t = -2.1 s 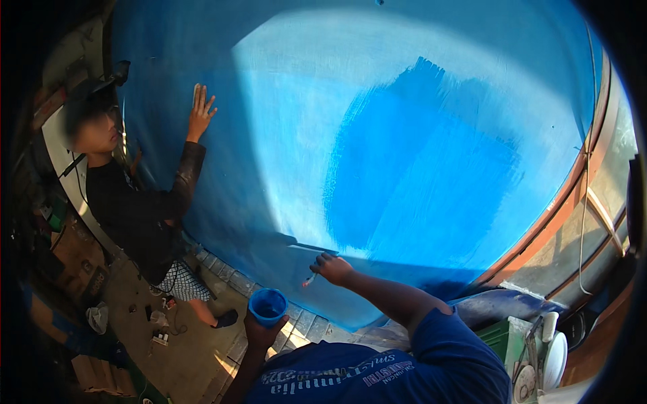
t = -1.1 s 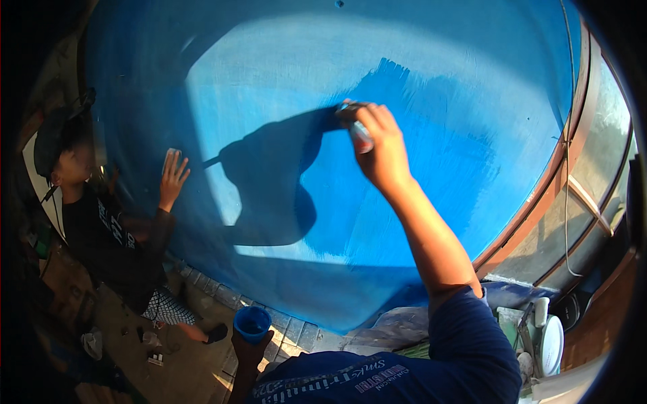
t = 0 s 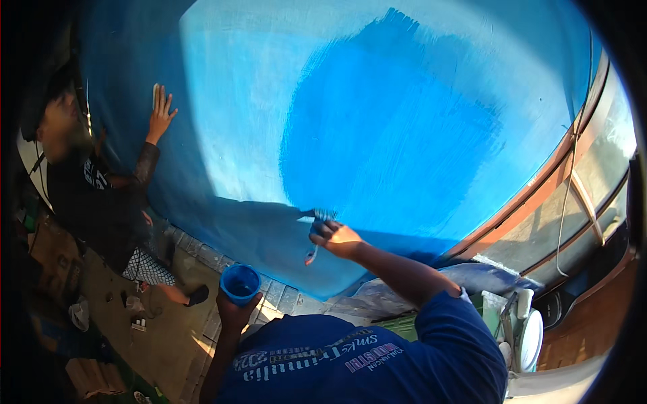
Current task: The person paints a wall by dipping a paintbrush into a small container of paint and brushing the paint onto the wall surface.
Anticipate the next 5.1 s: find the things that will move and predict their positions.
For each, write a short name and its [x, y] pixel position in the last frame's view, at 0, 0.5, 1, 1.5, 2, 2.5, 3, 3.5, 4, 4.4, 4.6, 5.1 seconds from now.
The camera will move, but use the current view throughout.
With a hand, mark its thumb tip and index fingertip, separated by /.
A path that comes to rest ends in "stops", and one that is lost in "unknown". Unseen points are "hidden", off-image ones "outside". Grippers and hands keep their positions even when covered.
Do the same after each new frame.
paintbrush with red-tipped handle: [318, 234] [354, 85] [308, 38] [277, 212] [283, 141] [298, 56] [267, 159] [273, 211] [280, 116] [278, 95] [311, 58] [289, 159]
small blue paint cup: [241, 284] [237, 283] [232, 292] [238, 290] [245, 288] [244, 290] [240, 286] [245, 282] [251, 281] [244, 280] [247, 278] [256, 281]
left hand: [261, 296]/[237, 277] [256, 295]/[231, 274] [252, 304]/[227, 282] [257, 300]/[230, 278] [263, 300]/[239, 279] [261, 304]/[236, 279] [258, 297]/[233, 276] [263, 295]/[241, 274] [268, 293]/[244, 270] [262, 293]/[240, 270] [264, 291]/[242, 269] [273, 295]/[251, 272]
right hand: [326, 237]/[316, 232] [357, 92]/[340, 76] [311, 50]/[305, 31] [281, 216]/[272, 215] [291, 146]/[275, 136] [314, 50]/[295, 32] [283, 163]/[269, 151] [280, 215]/[267, 210] [290, 122]/[276, 111] [291, 101]/[277, 91] [322, 52]/[309, 38] [302, 164]/[287, 153]

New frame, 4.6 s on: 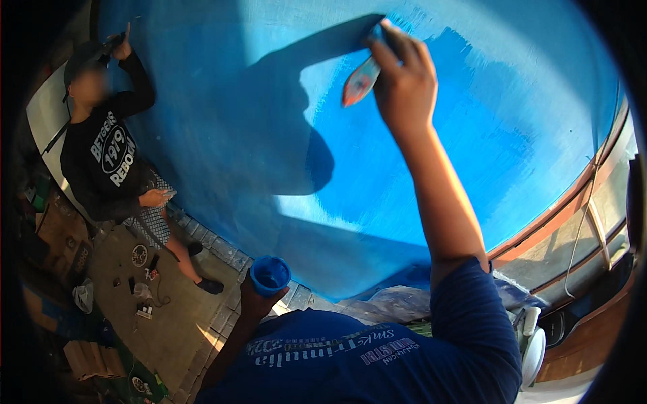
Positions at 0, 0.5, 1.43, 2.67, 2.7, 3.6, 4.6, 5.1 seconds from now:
paintbrush with red-tipped handle: [371, 63] [329, 160] [457, 133] [455, 168] [454, 173] hidden hidden [280, 333]
small blue paint cup: [270, 276] [279, 280] [288, 287] [297, 274] [297, 272] [213, 234] [178, 207] [164, 213]
left hand: [287, 290]/[265, 266] [295, 295]/[275, 269] [303, 304]/[284, 276] [313, 292]/[292, 265] [312, 290]/[291, 264] [220, 253]/[213, 226] [174, 225]/[182, 197] [162, 232]/[168, 201]
right hand: [381, 58]/[371, 42] [341, 167]/[327, 154] [455, 139]/[444, 123] [444, 167]/[442, 145] [446, 166]/[445, 146] [349, 326]/[359, 329] [293, 346]/[295, 352] [268, 329]/[270, 337]

